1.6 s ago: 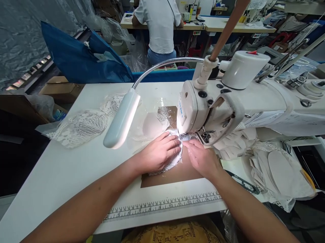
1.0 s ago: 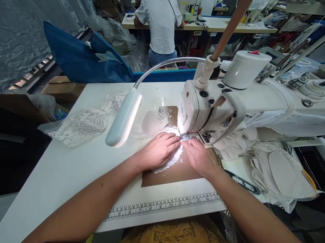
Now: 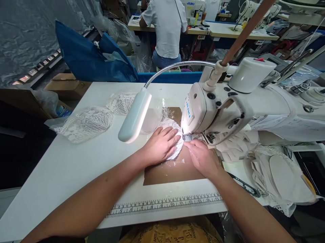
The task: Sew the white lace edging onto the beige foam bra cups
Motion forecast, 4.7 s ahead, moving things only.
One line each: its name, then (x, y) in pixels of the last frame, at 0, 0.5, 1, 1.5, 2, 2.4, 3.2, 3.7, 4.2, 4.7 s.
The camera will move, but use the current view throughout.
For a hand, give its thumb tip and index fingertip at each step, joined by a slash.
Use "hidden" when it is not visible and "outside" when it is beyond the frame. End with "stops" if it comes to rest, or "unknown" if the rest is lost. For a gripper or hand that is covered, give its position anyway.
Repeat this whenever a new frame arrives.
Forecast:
beige foam bra cup with white lace: (169, 140) (169, 137) (169, 136) (169, 136) (169, 136) (169, 137) (169, 133) (166, 128) stops
left hand: (176, 147)/(180, 138) (175, 150)/(171, 152) (176, 152)/(180, 148) (177, 157)/(183, 147) (176, 155)/(183, 148) (176, 155)/(183, 153) (178, 150)/(183, 145) (174, 147)/(183, 142) (176, 144)/(182, 139) (176, 144)/(182, 137)
right hand: (192, 149)/(183, 143) (193, 151)/(184, 144) (193, 151)/(181, 145) (194, 152)/(183, 146) (195, 155)/(184, 152) (196, 157)/(184, 156) (195, 157)/(184, 155) (194, 150)/(183, 143) (195, 152)/(184, 145) (194, 151)/(185, 147)

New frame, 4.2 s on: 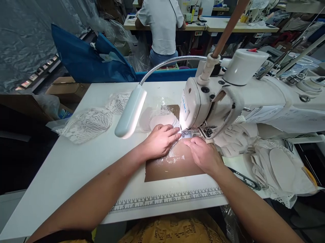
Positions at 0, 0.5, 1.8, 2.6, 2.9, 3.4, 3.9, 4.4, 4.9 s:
beige foam bra cup with white lace: (164, 124) (163, 124) (161, 139) (162, 133) (160, 130) (159, 130) (165, 157) (166, 160) (167, 174)
dark thread snips: (245, 179) (245, 179) (245, 179) (245, 179) (245, 179) (245, 179) (231, 170) (213, 161) (194, 152)
left hand: (175, 141)/(181, 136) (175, 141)/(181, 134) (183, 158)/(182, 148) (176, 148)/(181, 139) (176, 142)/(180, 133) (176, 142)/(176, 130) (175, 185)/(183, 176) (169, 147)/(170, 135) (175, 161)/(174, 161)
right hand: (194, 148)/(183, 142) (193, 147)/(184, 143) (188, 153)/(184, 153) (187, 149)/(184, 146) (186, 147)/(182, 141) (185, 148)/(182, 141) (234, 178)/(227, 166) (236, 180)/(228, 171) (195, 159)/(186, 150)

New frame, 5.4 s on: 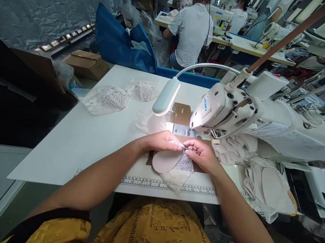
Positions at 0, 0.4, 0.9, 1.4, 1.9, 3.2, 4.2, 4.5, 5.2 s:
beige foam bra cup with white lace: (171, 164) (172, 164) (170, 168) (179, 163) (179, 166) (176, 157) (172, 148) (171, 147) (172, 143)
dark thread snips: (187, 148) (186, 147) (186, 152) (196, 149) (196, 150) (191, 151) (188, 150) stops
left hand: (184, 149)/(178, 155) (185, 151)/(173, 154) (179, 154)/(184, 151) (171, 131)/(173, 129) (179, 151)/(179, 148) (189, 141)/(190, 139) (185, 146)/(188, 140) (184, 145)/(188, 137) (184, 141)/(189, 137)
right hand: (186, 151)/(182, 146) (185, 149)/(183, 149) (181, 153)/(180, 145) (190, 153)/(191, 155) (191, 154)/(192, 155) (196, 150)/(189, 143) (193, 150)/(187, 142) (192, 148)/(187, 139) (194, 148)/(187, 139)

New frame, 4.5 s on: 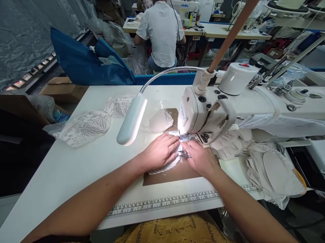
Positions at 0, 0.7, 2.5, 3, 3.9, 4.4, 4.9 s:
beige foam bra cup with white lace: (166, 159) (167, 154) (170, 160) (179, 165) (190, 159) (184, 165) (183, 171)
dark thread snips: (184, 154) (184, 154) (190, 152) (191, 150) (194, 148) (193, 148) (198, 150)
right hand: (189, 154)/(181, 145) (190, 153)/(181, 144) (188, 154)/(181, 145) (187, 152)/(183, 139) (190, 155)/(187, 150) (190, 153)/(189, 151) (189, 152)/(186, 147)

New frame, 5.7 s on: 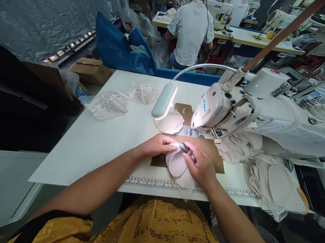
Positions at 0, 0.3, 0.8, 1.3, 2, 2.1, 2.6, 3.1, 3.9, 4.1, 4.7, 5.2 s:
dark thread snips: (189, 153) (188, 152) (188, 153) (196, 150) (193, 150) (195, 150) (189, 151) (189, 151) (189, 153) (193, 153) (176, 167) (180, 165)
left hand: (179, 149)/(181, 151) (180, 147)/(181, 151) (181, 147)/(179, 153) (180, 148)/(177, 151) (183, 150)/(180, 153) (183, 147)/(180, 151) (181, 145)/(185, 147) (182, 145)/(182, 151) (186, 151)/(182, 156) (185, 151)/(182, 156) (178, 152)/(168, 148) (177, 141)/(168, 139)
right hand: (185, 154)/(185, 144) (186, 154)/(185, 144) (186, 153)/(185, 143) (190, 150)/(192, 138) (187, 152)/(189, 137) (189, 151)/(190, 138) (187, 152)/(187, 141) (187, 152)/(187, 141) (186, 152)/(183, 150) (190, 151)/(188, 151) (180, 166)/(179, 169) (173, 169)/(176, 164)

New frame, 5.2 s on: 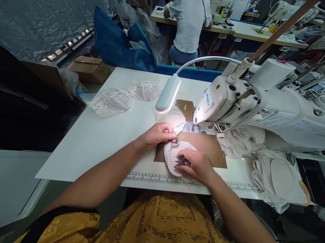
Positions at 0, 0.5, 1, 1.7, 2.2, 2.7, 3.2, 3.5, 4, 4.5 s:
beige foam bra cup with white lace: (178, 159) (176, 160) (174, 157) (177, 154) (203, 175) (204, 178) stops
beige foam bra cup with white lace: (171, 119) (171, 119) (171, 119) (173, 122) (165, 135) (170, 163) (171, 161) (171, 159) (168, 160) (169, 161)
dark thread snips: (183, 161) (188, 142) (187, 142) (189, 156) (200, 165) (196, 142) (193, 141) (192, 143) (188, 141) (190, 141)
left hand: (179, 136)/(170, 135) (179, 137)/(171, 136) (176, 132)/(168, 132) (168, 118)/(169, 115) (166, 124)/(168, 123) (177, 142)/(173, 146) (178, 141)/(178, 145) (185, 148)/(186, 139) (185, 145)/(184, 148) (186, 147)/(184, 151)
right hand: (176, 164)/(179, 159) (186, 145)/(183, 136) (183, 144)/(181, 135) (186, 155)/(181, 152) (203, 167)/(200, 172) (189, 143)/(185, 143) (187, 142)/(183, 141) (185, 144)/(186, 150) (192, 142)/(184, 139) (187, 143)/(185, 143)

